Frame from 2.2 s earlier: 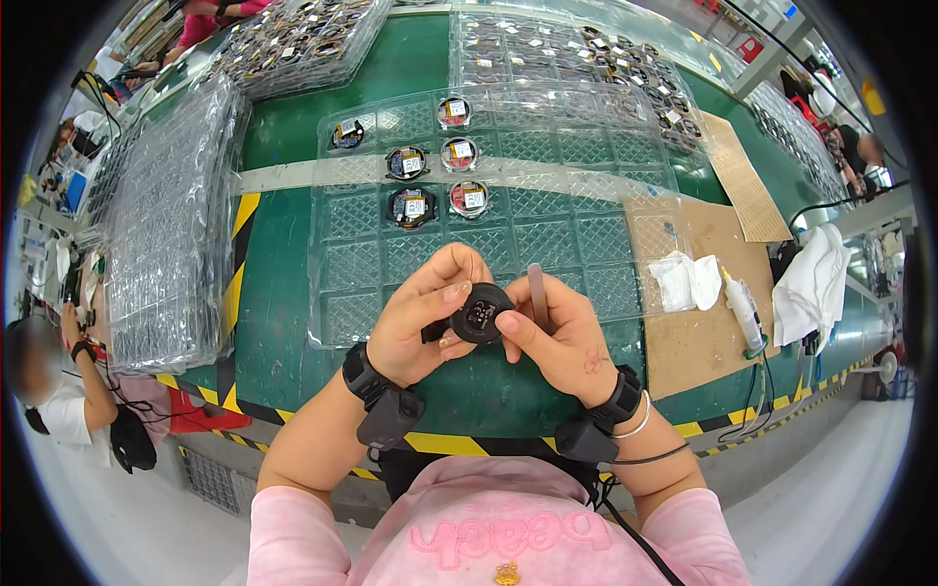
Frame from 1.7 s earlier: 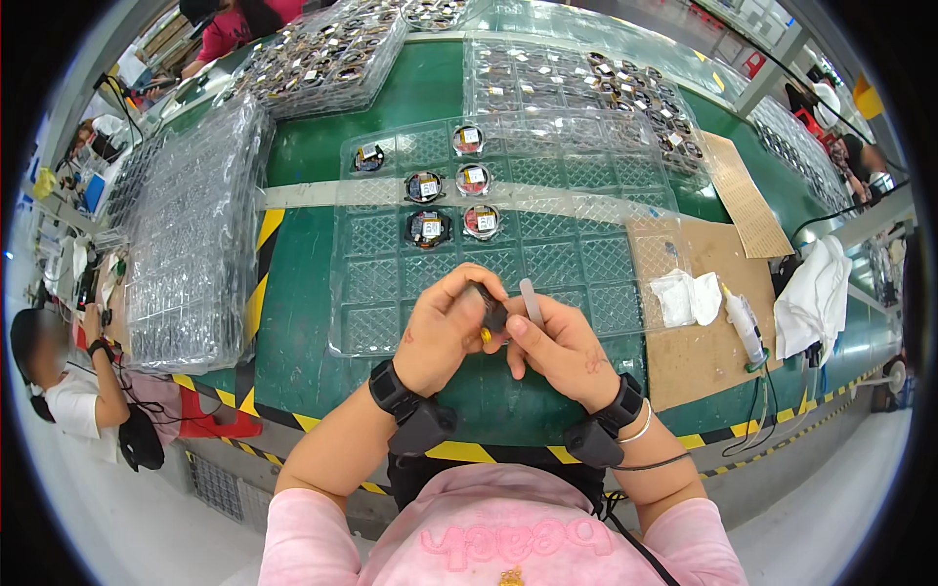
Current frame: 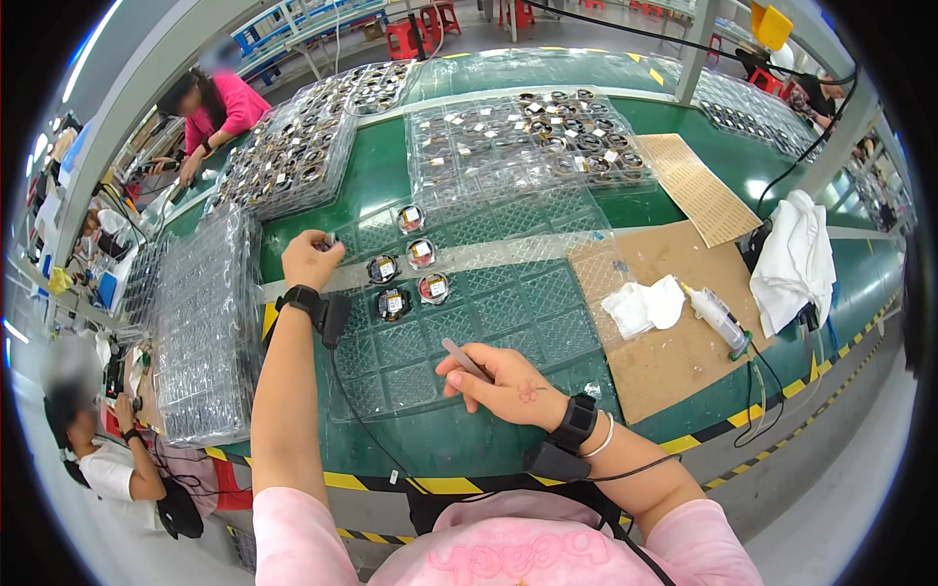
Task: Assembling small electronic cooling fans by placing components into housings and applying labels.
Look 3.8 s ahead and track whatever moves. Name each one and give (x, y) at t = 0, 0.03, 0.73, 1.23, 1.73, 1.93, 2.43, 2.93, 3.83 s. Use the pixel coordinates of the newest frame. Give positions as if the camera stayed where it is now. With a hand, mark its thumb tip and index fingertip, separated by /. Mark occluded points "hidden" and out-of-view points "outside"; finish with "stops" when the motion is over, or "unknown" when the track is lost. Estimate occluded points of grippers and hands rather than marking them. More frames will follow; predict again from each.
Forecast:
pair of black round covers: hidden hidden (377, 351) (375, 321) (347, 352) (276, 403) (241, 474) (254, 560) (289, 572)
black round cover with battery: (327, 243) (319, 241) (440, 440) hidden hidden hidden hidden hidden hidden
metal tweezers: hidden hidden (474, 358) (471, 364) (473, 366) (468, 352) (509, 304) hidden hidden
left hand: (336, 246)/(321, 240) (334, 244)/(320, 239) (354, 336)/(402, 325) (365, 293)/(386, 287) (328, 319)/(353, 312) (254, 382)/(274, 369) (216, 464)/(228, 458) (236, 553)/(239, 548) (265, 565)/(268, 553)

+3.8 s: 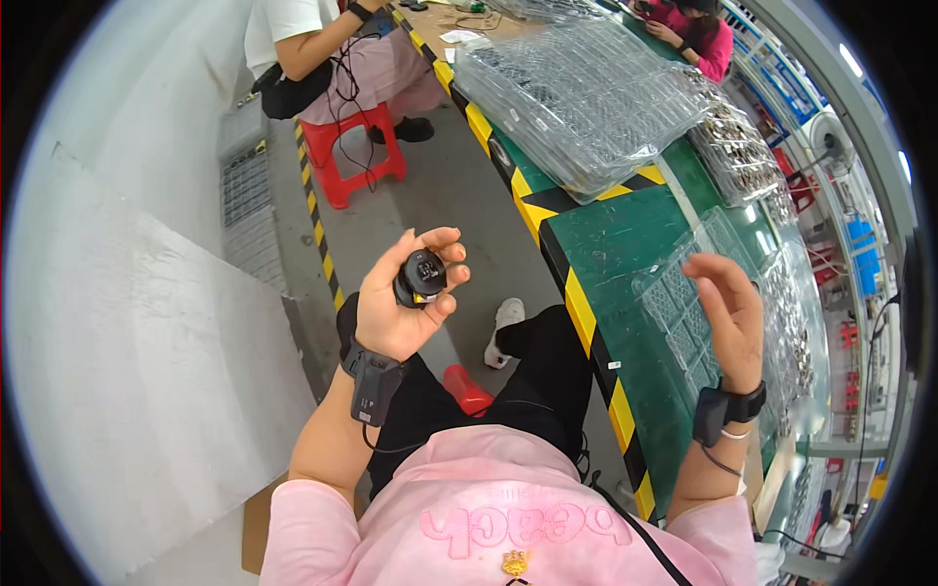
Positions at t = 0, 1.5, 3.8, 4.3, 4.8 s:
pair of black round covers: (421, 277) (306, 298) hidden hidden hidden
black round cover with battery: hidden hidden (577, 302) (438, 251) (342, 279)
left hand: (406, 234)/(446, 239) (294, 280)/(305, 265) unknown
right hand: (702, 284)/(693, 260) (387, 232)/(376, 232) (575, 308)/(584, 300) (449, 247)/(439, 248) (363, 277)/(338, 269)

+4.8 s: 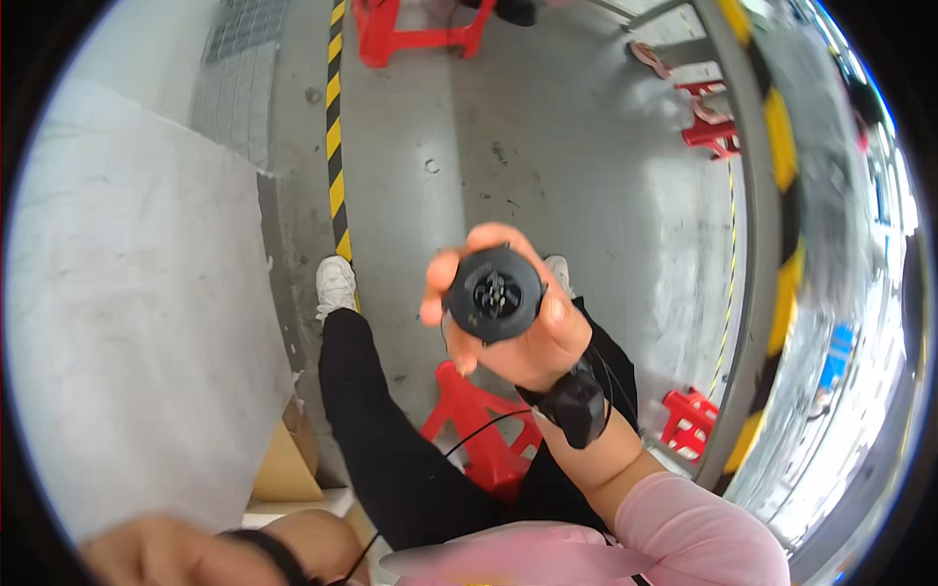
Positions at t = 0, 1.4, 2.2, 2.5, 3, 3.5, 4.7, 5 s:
black round cover with battery: (495, 294) outside outside outside outside outside outside outside
right hand: (554, 309)/(452, 232) outside outside outside outside outside outside outside

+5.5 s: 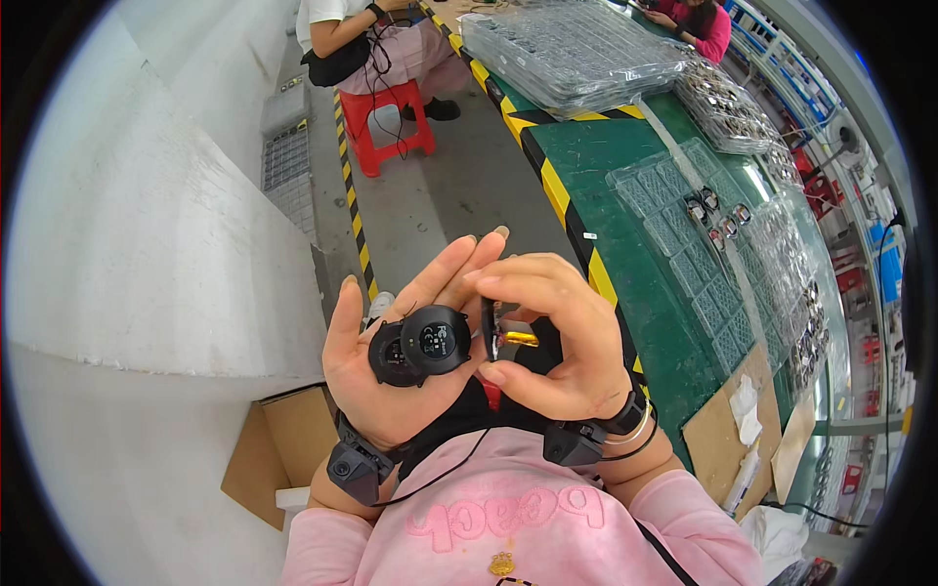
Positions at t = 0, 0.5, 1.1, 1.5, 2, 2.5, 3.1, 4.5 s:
pair of black round covers: (421, 346) (408, 352) (403, 354) (396, 345) (406, 340) (431, 307) (555, 285) (737, 460)
black round cover with battery: (492, 328) (502, 335) (474, 355) (453, 352) (435, 340) (464, 311) (606, 269) (753, 480)
left hand: (340, 272)/(469, 234) (321, 282)/(446, 233) (326, 287)/(428, 231) (333, 281)/(423, 228) (369, 279)/(446, 236) (419, 260)/(474, 227) (562, 247)/(586, 247) (745, 439)/(744, 447)
right hand: (491, 366)/(487, 288) (493, 370)/(494, 284) (469, 384)/(457, 317) (455, 376)/(439, 317) (449, 362)/(428, 310) (458, 327)/(450, 280) (598, 271)/(598, 255) (722, 479)/(752, 461)

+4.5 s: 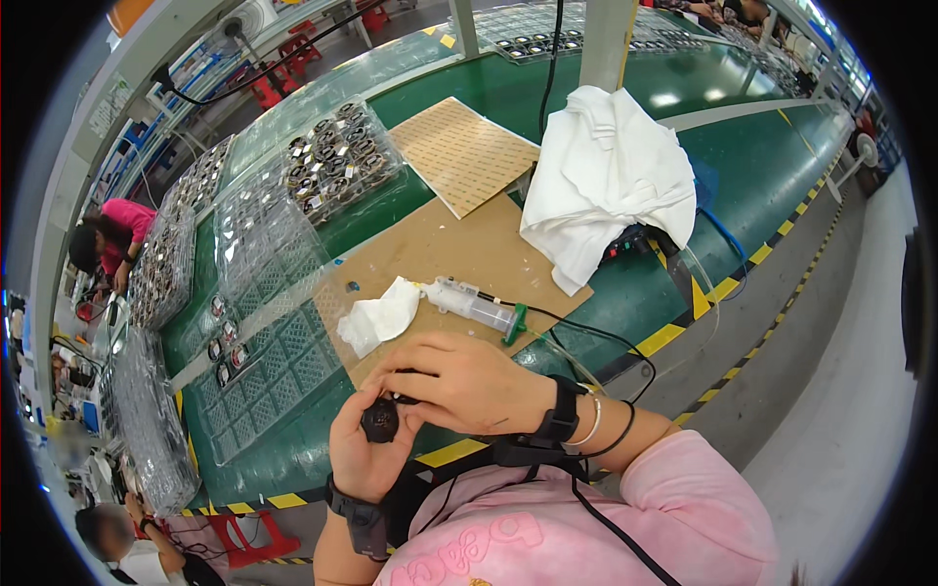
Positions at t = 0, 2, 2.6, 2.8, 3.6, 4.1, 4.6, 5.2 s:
pair of black round covers: (380, 420) (461, 205) (443, 215) stops
black round cover with battery: (400, 397) (488, 204) (480, 205) (480, 205) (480, 205) (480, 205) (480, 205) hidden
clear tray with five round housings: (261, 352) (261, 352) (261, 352) (261, 352) (273, 363) (278, 375) stops
left hand: (368, 387)/(389, 365) (458, 222)/(452, 177) (209, 401)/(197, 385) (222, 436)/(206, 424) (232, 456)/(213, 441) (191, 453)/(180, 435) (212, 288)/(213, 284) (233, 260)/(244, 269)
right hand: (418, 415)/(386, 384) (538, 304)/(525, 288) (385, 346)/(373, 326) (370, 303)/(365, 276) (347, 214)/(358, 209) (331, 157)/(343, 151) (412, 129)/(426, 129) (388, 137)/(403, 146)

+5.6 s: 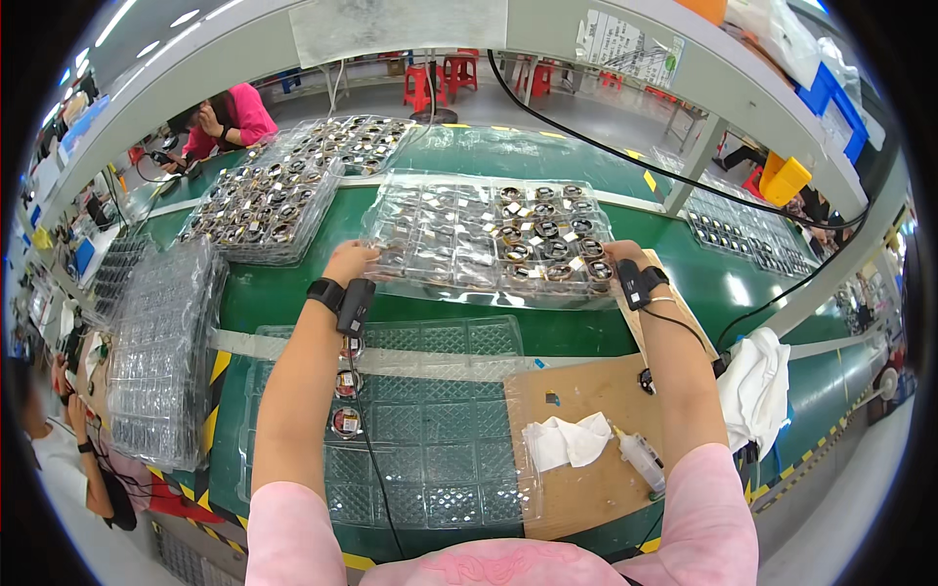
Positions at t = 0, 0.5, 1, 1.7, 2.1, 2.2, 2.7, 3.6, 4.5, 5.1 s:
clear tray full of round components: (490, 236) (452, 238) (304, 281) (227, 191) (242, 189) (250, 191) (256, 199) (233, 207) stops
left hand: (377, 244)/(375, 245) (326, 246)/(328, 238) (174, 310)/(178, 297) (137, 235)/(138, 234) (163, 215)/(165, 213) (172, 221)/(173, 219) (173, 224)/(168, 222) (252, 491)/(245, 460) (309, 491)/(287, 459) (309, 493)/(288, 464)
right hand: (599, 242)/(599, 254) (597, 238)/(590, 242) (476, 248)/(467, 251) (328, 147)/(329, 154) (328, 161)/(327, 168) (332, 169)/(331, 175) (343, 197)/(350, 200) (482, 481)/(478, 467) (330, 429)/(322, 412) (335, 384)/(326, 377)

